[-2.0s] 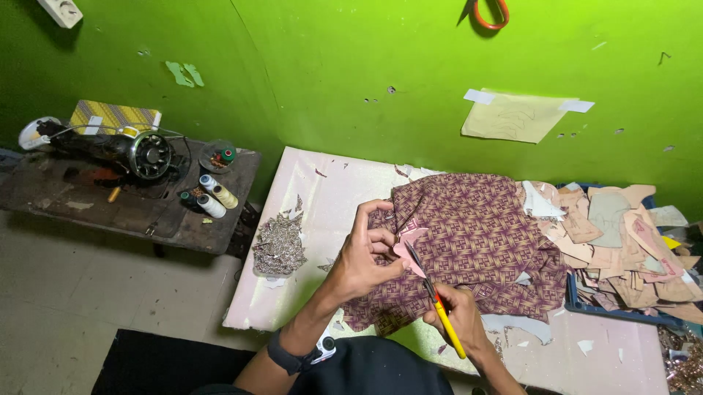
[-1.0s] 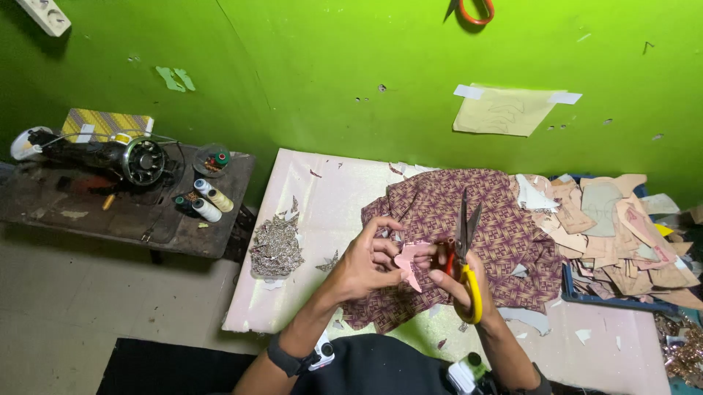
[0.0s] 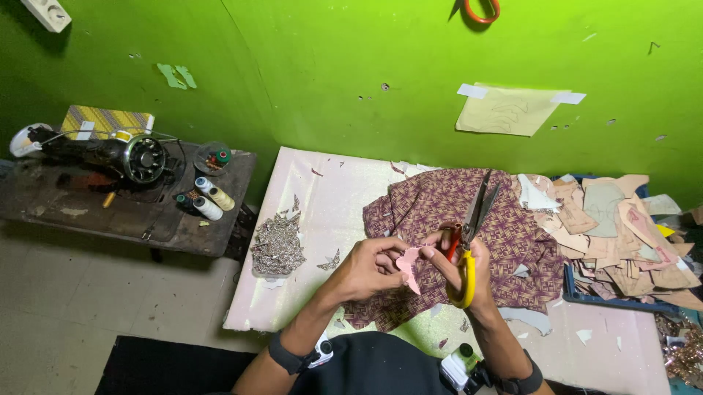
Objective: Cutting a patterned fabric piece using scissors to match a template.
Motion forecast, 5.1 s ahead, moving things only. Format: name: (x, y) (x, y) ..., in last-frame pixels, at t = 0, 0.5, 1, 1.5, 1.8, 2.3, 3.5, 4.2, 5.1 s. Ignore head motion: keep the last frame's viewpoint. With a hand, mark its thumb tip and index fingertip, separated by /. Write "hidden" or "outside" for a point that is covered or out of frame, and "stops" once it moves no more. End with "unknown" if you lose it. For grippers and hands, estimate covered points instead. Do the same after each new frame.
scissors with red and yellow handles: (466, 239) (464, 239) (465, 241) (459, 245) (460, 282) (448, 317) (449, 326) (450, 326) (438, 322)
small pink template: (409, 264) (407, 266) (409, 268) (405, 276) (385, 276) (378, 276) (371, 294) (374, 296) (377, 299)
left hand: (404, 278)/(412, 254) (405, 281)/(412, 257) (404, 276)/(411, 253) (410, 260)/(411, 256) (397, 260)/(398, 255) (397, 267)/(401, 266) (391, 292)/(398, 293) (394, 296)/(399, 294) (397, 299)/(407, 298)
right hand: (428, 251)/(442, 247) (426, 249)/(441, 248) (425, 250)/(441, 249) (421, 254)/(432, 251) (445, 293)/(451, 289) (442, 337)/(456, 324) (448, 353)/(470, 331) (446, 358)/(468, 330) (444, 355)/(458, 326)

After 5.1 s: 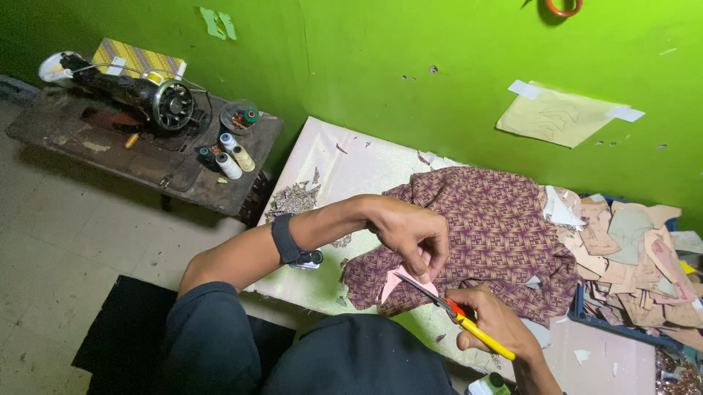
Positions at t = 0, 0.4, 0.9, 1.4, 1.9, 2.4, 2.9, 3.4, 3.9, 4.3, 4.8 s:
scissors with red and yellow handles: (453, 311) (450, 310) (450, 310) (463, 310) (462, 282) (475, 279) (466, 248) (469, 241) (463, 236) (472, 241) (463, 279)
small pink template: (398, 279) (399, 279) (400, 280) (417, 221) (417, 214) (419, 219) (432, 249) (427, 245) (422, 237) (392, 255) (376, 211)
small purple patterned fabric piece: hidden hidden hidden hidden (422, 208) (431, 220) (440, 232) (434, 226) (432, 227) (429, 226) (417, 205)
left hand: (419, 282)/(428, 282) (421, 287)/(428, 285) (424, 288)/(430, 288) (428, 225)/(437, 222) (413, 214)/(415, 196) (415, 219)/(413, 198) (430, 239)/(432, 221) (425, 235)/(425, 208) (429, 236)/(431, 226) (426, 234)/(425, 230) (411, 209)/(410, 205)
right hand: (458, 343)/(469, 317) (460, 345)/(468, 316) (457, 344)/(458, 315) (470, 348)/(462, 312) (445, 296)/(457, 291) (452, 294)/(476, 284) (435, 250)/(439, 233) (435, 246)/(453, 245) (431, 242)/(449, 243) (439, 244)/(458, 247) (443, 296)/(471, 293)

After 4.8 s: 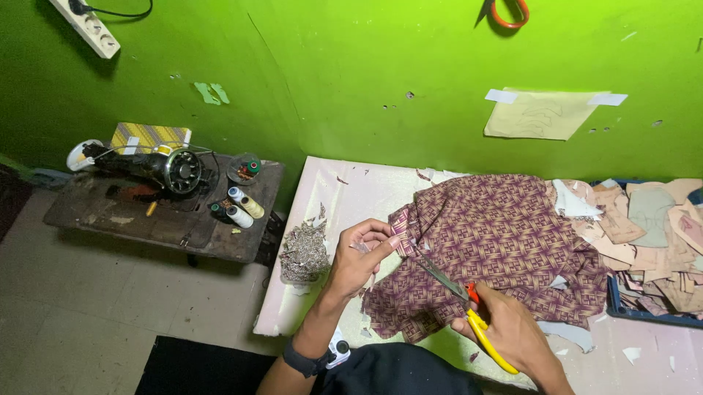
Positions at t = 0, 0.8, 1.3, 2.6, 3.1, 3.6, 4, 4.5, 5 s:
scissors with red and yellow handles: (468, 300) (449, 297) (448, 294) (483, 321) (475, 315) (480, 337) stops
small pink template: (365, 249) (381, 268) (384, 270) (419, 294) (445, 320) (444, 336) (405, 325) hidden hidden
small purple patterned fabric piece: (402, 236) (415, 246) (417, 242) (441, 284) (462, 297) (455, 306) (426, 306) (382, 290) (332, 269)
left hand: (397, 241)/(396, 237) (411, 258)/(412, 250) (415, 257)/(414, 250) (442, 287)/(440, 284) (465, 305)/(460, 302) (462, 314)/(457, 311) (424, 312)/(421, 312) (372, 289)/(371, 291) (325, 271)/(321, 272)
right hand: (450, 321)/(480, 312) (429, 308)/(458, 301) (432, 303)/(452, 303) (489, 339)/(494, 319) (487, 333)/(494, 321) (471, 312)/(461, 304) (445, 313)/(439, 310) (396, 286)/(393, 287) (339, 262)/(338, 264)

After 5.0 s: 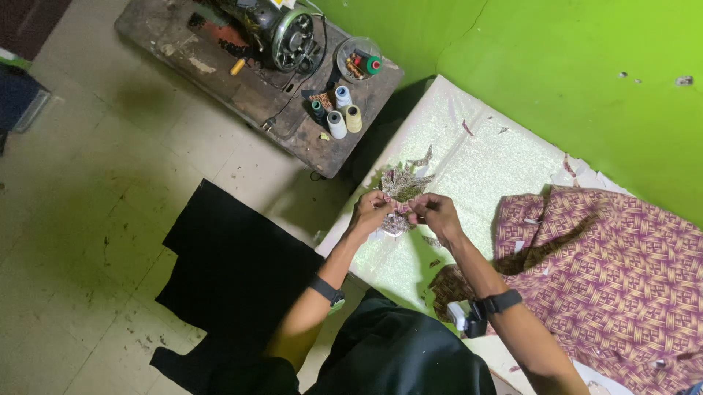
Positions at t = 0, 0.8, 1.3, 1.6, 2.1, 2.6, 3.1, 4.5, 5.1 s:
scissors with red and yellow handles: (527, 336) (527, 336) (527, 336) (527, 336) (534, 309) (540, 312) (533, 307) (621, 296) (652, 288)
small pink template: hidden (397, 208) (467, 241) (516, 281) (489, 269) hidden hidden hidden hidden
small purple patterned fabric piece: (403, 207) (385, 187) hidden hidden hidden hidden hidden hidden hidden
large purple patterned cloth: (604, 280) (604, 280) (604, 280) (604, 280) (604, 280) (637, 271) (616, 261) outside outside
left hand: (394, 205)/(389, 205) (389, 205)/(389, 193) (469, 228)/(461, 222) (509, 260)/(508, 265) (493, 292)/(484, 291) (484, 294)/(469, 255) (464, 275)/(460, 247) (559, 288)/(527, 291) (557, 260)/(544, 257)
right hand: (414, 204)/(411, 205) (399, 217)/(403, 209) (482, 245)/(483, 246) (542, 300)/(539, 289) (546, 319)/(544, 309) (553, 325)/(554, 313) (546, 327)/(551, 316) (591, 287)/(607, 278) (614, 282)/(624, 274)

